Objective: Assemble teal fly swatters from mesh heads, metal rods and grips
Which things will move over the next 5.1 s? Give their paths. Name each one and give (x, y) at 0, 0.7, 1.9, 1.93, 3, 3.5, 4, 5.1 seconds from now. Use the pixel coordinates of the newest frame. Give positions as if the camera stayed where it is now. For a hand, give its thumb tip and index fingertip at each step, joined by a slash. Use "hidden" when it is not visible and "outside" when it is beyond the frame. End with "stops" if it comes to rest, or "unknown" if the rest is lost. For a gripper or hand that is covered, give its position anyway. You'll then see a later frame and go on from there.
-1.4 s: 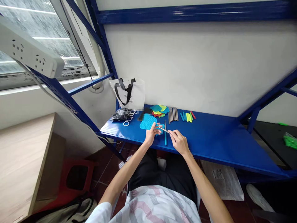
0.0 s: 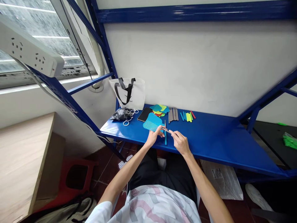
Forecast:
teal fly swatter: (162, 128) (171, 122) (170, 127) stops
teal mesh swatter head: hidden (157, 126) (159, 128) (159, 128) (145, 119) (147, 118) (146, 119) (150, 120)
left hand: (162, 125)/(166, 128) (166, 131)/(168, 131) (163, 134)/(158, 121) (162, 133)/(158, 121) (152, 121)/(153, 123) (154, 122)/(156, 125) (153, 121)/(155, 124) (162, 126)/(164, 130)
right hand: (174, 135)/(168, 130) (178, 130)/(177, 128) (167, 136)/(168, 138) (168, 136)/(168, 138) (168, 134)/(165, 132) stops

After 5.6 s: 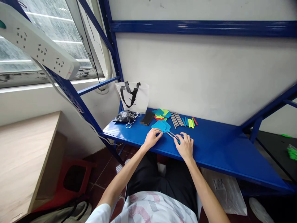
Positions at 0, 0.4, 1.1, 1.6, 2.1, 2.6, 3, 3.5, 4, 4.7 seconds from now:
teal fly swatter: (171, 133) (171, 133) (171, 133) (171, 133) (171, 133) (171, 133) (171, 133) (171, 133) (171, 133) (180, 133)
metal rod with teal grip: (174, 138) (176, 141) (176, 142) (176, 142) (176, 142) (176, 142) (176, 142) (176, 142) (173, 142) (176, 144)
right hand: (176, 137)/(176, 136) (177, 142)/(175, 138) (184, 138)/(181, 134) (184, 138)/(181, 134) (184, 138)/(181, 134) (184, 138)/(181, 134) (184, 137)/(181, 135) (173, 140)/(175, 143) (174, 140)/(173, 143) (187, 138)/(187, 141)

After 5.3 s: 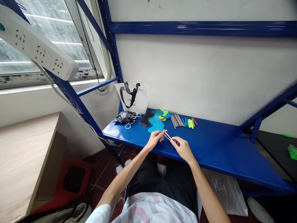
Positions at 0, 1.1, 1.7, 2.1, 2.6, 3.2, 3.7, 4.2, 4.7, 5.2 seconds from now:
teal fly swatter: (165, 132) (146, 126) (160, 129) (161, 130) (156, 133) (162, 135) (162, 132) (154, 127) (160, 129) (153, 128)
left hand: (164, 130)/(168, 133) (139, 116)/(141, 119) (136, 114)/(138, 117) (138, 118)/(142, 123) (147, 126)/(152, 131) (161, 131)/(167, 137) (164, 129)/(168, 135) (137, 116)/(142, 122) (132, 113)/(138, 118) (128, 116)/(135, 122)
right hand: (171, 139)/(170, 140) (166, 145)/(170, 154) (196, 147)/(194, 147) (195, 140)/(194, 142) (179, 140)/(180, 144) (173, 141)/(171, 142) (174, 141)/(175, 148) (192, 143)/(197, 151) (205, 147)/(205, 148) (193, 142)/(193, 143)

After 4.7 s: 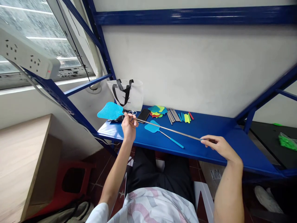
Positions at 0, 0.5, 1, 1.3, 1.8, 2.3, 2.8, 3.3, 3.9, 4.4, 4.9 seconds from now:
teal fly swatter: (155, 126) (148, 126) (150, 128) (152, 132) (156, 128) (147, 125) (151, 124) (155, 126) (153, 132) (154, 132) (151, 127)
left hand: (126, 111)/(132, 116) (122, 115)/(130, 120) (141, 121)/(147, 126) (155, 130)/(160, 134) (162, 127)/(167, 134) (143, 117)/(147, 124) (127, 112)/(133, 120) (121, 114)/(129, 119) (151, 130)/(158, 133) (156, 129)/(164, 133) (150, 124)/(158, 131)
right hand: (200, 141)/(200, 141) (188, 137)/(189, 137) (177, 137)/(179, 138) (166, 138)/(167, 138) (166, 137)/(163, 136) (172, 138)/(172, 142) (194, 137)/(195, 141) (206, 131)/(204, 135) (173, 133)/(173, 139) (167, 137)/(165, 137) (169, 140)/(170, 145)

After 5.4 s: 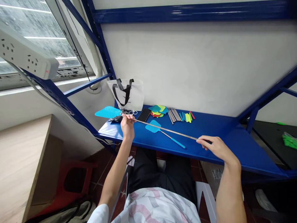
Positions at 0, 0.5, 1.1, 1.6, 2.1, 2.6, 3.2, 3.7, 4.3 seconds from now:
teal fly swatter: (152, 125) (160, 127) (159, 127) (156, 132) (158, 130) (158, 129) (154, 125) (145, 121) (153, 125)
left hand: (122, 111)/(129, 118) (126, 110)/(133, 119) (143, 118)/(151, 124) (160, 129)/(168, 135) (163, 127)/(171, 134) (165, 129)/(173, 135) (156, 122)/(161, 131) (117, 109)/(123, 118) (118, 113)/(129, 118)
right hand: (197, 139)/(199, 144) (217, 147)/(214, 143) (194, 136)/(195, 136) (171, 139)/(171, 140) (172, 139)/(169, 136) (171, 138)/(169, 138) (170, 138)/(171, 142) (190, 134)/(190, 136) (207, 126)/(205, 132)

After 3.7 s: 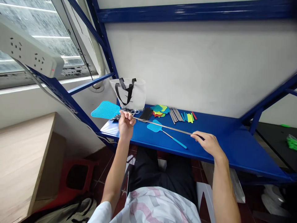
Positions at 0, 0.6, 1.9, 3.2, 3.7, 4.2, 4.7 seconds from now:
teal fly swatter: (146, 121) (153, 125) (162, 134) (162, 129) (174, 129) stops
teal mesh swatter head: (155, 126) (155, 126) (155, 126) (155, 126) (155, 126) (153, 126) (148, 131)
left hand: (119, 108)/(125, 117) (121, 112)/(131, 117) (157, 128)/(164, 132) (164, 126)/(171, 130) (179, 143)/(181, 145) (177, 142)/(179, 145) (180, 142)/(176, 150)
right hand: (192, 134)/(191, 137) (209, 127)/(207, 132) (181, 134)/(178, 138) (172, 137)/(171, 135) (182, 133)/(182, 135) (174, 138)/(173, 137) (175, 142)/(172, 140)

